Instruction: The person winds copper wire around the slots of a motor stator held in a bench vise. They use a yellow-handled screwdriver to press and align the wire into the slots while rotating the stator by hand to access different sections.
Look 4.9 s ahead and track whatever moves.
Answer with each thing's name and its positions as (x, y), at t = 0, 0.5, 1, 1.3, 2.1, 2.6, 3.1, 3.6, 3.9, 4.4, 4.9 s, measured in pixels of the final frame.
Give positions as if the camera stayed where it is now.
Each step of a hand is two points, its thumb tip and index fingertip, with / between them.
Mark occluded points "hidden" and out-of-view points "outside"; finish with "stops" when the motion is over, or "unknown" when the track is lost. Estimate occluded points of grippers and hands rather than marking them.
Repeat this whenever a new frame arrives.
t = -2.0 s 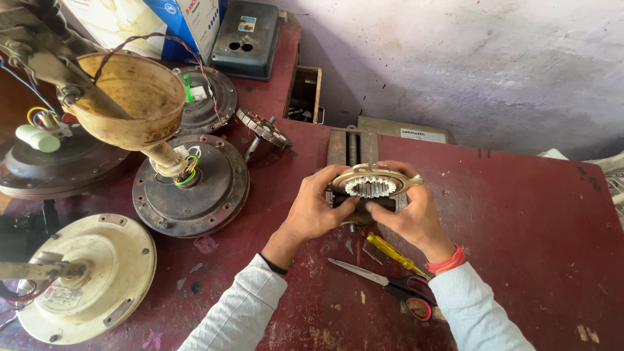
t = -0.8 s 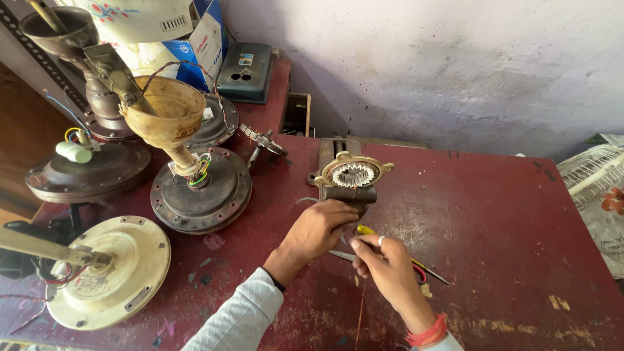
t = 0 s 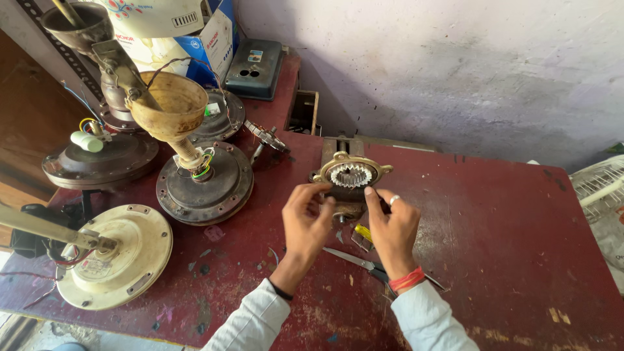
thin copper wire: (356, 203) (361, 193) (357, 187) (345, 196) (347, 197) (354, 197) (354, 200) (355, 203) (358, 210) (356, 214) (352, 203)
left hand: (328, 202)/(328, 189) (323, 133)/(342, 161) (340, 145)/(349, 176) (336, 142)/(352, 171) (331, 150)/(351, 170) (316, 178)/(347, 172) (320, 189)/(349, 176) (349, 194)/(349, 178) (349, 199)/(350, 178) stops
right hand: (368, 190)/(371, 193) (359, 184)/(362, 187) (356, 186)/(363, 180) (339, 202)/(345, 192) (342, 199)/(346, 196) (353, 204)/(357, 204) (351, 205)/(354, 207) (353, 209)/(356, 213) (359, 219)/(359, 223) (356, 226)/(358, 233) (353, 209)/(358, 210)

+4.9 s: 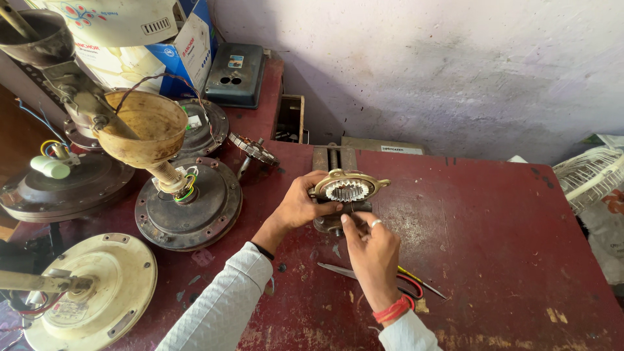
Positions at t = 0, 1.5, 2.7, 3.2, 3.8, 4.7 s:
thin copper wire: (346, 214) (346, 203) hidden hidden (353, 225) (346, 225)
left hand: (340, 209)/(343, 187) (338, 207)/(341, 182) (341, 205)/(338, 183) (341, 206)/(338, 185) (315, 220)/(316, 205) (342, 219)/(343, 210)
right hand: (347, 220)/(352, 219) (349, 206)/(385, 157) (363, 344)/(361, 303) outside (352, 228)/(356, 219) (350, 224)/(351, 225)

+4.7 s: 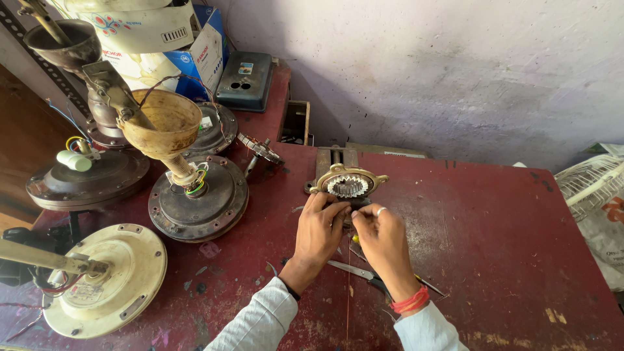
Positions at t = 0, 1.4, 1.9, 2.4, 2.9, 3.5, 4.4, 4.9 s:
thin copper wire: (350, 216) (361, 195) (347, 200) (351, 200) (354, 201) (353, 202) (355, 209) (360, 215)
left hand: (346, 210)/(347, 202) (330, 147)/(348, 176) (332, 152)/(348, 174) (317, 181)/(343, 175) (316, 181)/(345, 175) (315, 182)/(345, 174) (345, 198)/(338, 179) (342, 201)/(343, 181)
right hand: (353, 216)/(355, 218) (359, 196)/(362, 203) (346, 204)/(349, 200) (349, 204)/(355, 201) (355, 206)/(356, 205) (356, 206)/(357, 206) (356, 215)/(358, 216) (367, 229)/(367, 230)

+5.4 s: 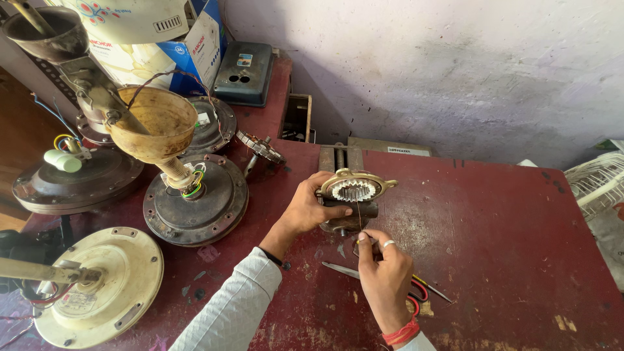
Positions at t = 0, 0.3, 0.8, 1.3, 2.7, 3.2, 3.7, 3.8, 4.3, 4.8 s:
thin copper wire: (360, 221) (361, 214) (354, 203) (360, 211) (352, 204) (366, 227) (352, 207) (365, 218) (366, 224) (366, 224)
yellow-handled screwdriver: (419, 280) (419, 280) (419, 280) (419, 280) (419, 280) (419, 280) (419, 280) (419, 280) (397, 268) (391, 275)
left hand: (350, 215)/(349, 187) (350, 210)/(346, 186) (348, 210)/(348, 186) (349, 208)/(349, 187) (346, 204)/(345, 183) stops
right hand: (362, 236)/(364, 234) (353, 226)/(364, 212) (358, 212)/(359, 202) (363, 220)/(365, 216) (355, 209)/(355, 205) (382, 240)/(383, 235) (356, 216)/(356, 206) (375, 214)/(373, 206) (417, 288)/(420, 280) (401, 291)/(399, 286)

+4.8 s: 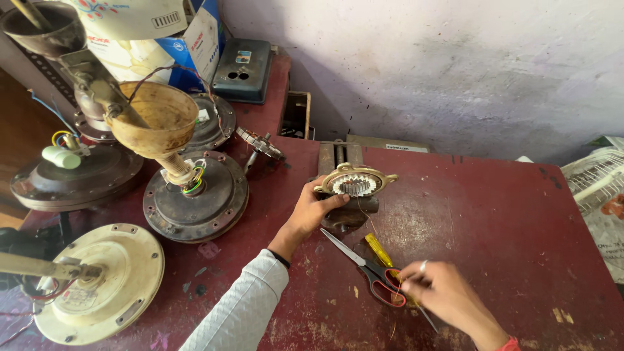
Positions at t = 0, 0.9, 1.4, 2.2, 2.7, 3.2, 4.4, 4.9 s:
yellow-handled screwdriver: (392, 269) (500, 231) (416, 212) (392, 172) (402, 192) (391, 252) (469, 271) (428, 243)
right hand: (402, 285)/(400, 280) (441, 232)/(445, 224) (369, 198)/(375, 192) (361, 180)/(370, 179) (367, 190)/(374, 190) (369, 209)/(377, 213) (420, 219)/(428, 221) (424, 254)/(431, 248)

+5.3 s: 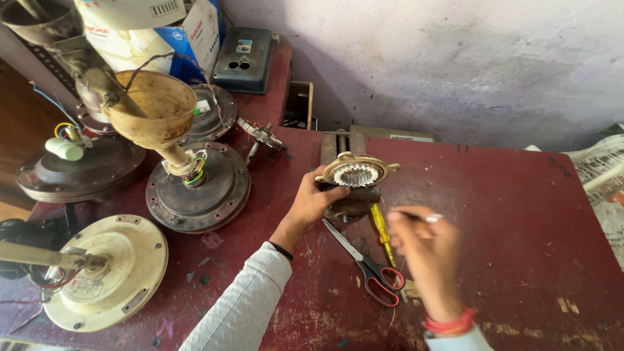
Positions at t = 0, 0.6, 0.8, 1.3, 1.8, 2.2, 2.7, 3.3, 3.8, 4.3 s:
thin copper wire: (383, 204) (357, 193) (356, 193) (353, 193) (353, 194) (369, 200) (363, 204) (357, 191) (364, 186) (393, 194)
right hand: (397, 221)/(394, 215) (356, 190)/(358, 192) (357, 190)/(358, 192) (357, 190)/(361, 191) (356, 193)/(359, 191) (355, 215)/(362, 200) (365, 205)/(371, 200) (360, 199)/(363, 194) (378, 203)/(382, 195) (412, 213)/(412, 206)

